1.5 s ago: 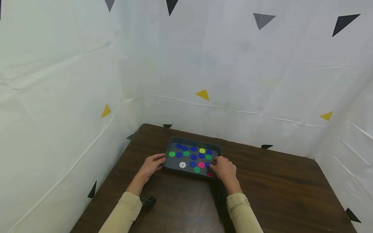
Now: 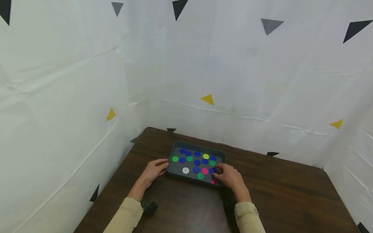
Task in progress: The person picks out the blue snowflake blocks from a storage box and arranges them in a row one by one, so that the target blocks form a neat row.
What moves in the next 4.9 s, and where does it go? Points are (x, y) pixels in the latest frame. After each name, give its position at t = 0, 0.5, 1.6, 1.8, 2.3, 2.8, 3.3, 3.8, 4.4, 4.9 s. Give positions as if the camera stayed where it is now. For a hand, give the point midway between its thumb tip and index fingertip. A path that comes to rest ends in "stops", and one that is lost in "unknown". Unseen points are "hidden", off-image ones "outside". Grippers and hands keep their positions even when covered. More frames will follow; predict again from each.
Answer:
blue snowflake block: (212, 171) (212, 171) (213, 170) (213, 170) (215, 169) (216, 167) (216, 170) (218, 169) (225, 166) (231, 163)
right hand: (214, 169) (212, 168) (214, 169) (214, 169) (216, 168) (218, 165) (220, 167) (220, 166) (228, 163) (234, 161)

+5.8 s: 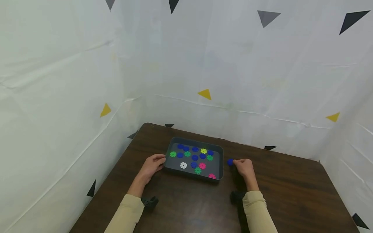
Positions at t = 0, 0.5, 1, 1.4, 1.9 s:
right hand: (234, 161) (234, 160) (234, 157) (226, 148) (204, 156)

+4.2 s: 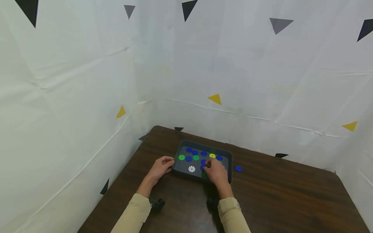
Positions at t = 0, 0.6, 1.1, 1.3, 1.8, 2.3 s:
blue snowflake block: (203, 168) (204, 169) (206, 170) (207, 169) (213, 167) (223, 164)
right hand: (205, 164) (206, 165) (208, 165) (210, 165) (215, 164) (226, 163)

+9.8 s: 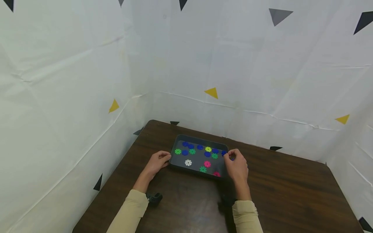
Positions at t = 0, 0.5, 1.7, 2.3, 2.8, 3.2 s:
blue snowflake block: (225, 153) (239, 156) (249, 166) stops
right hand: (227, 152) (241, 155) (251, 164) (251, 162) (228, 152) (215, 151)

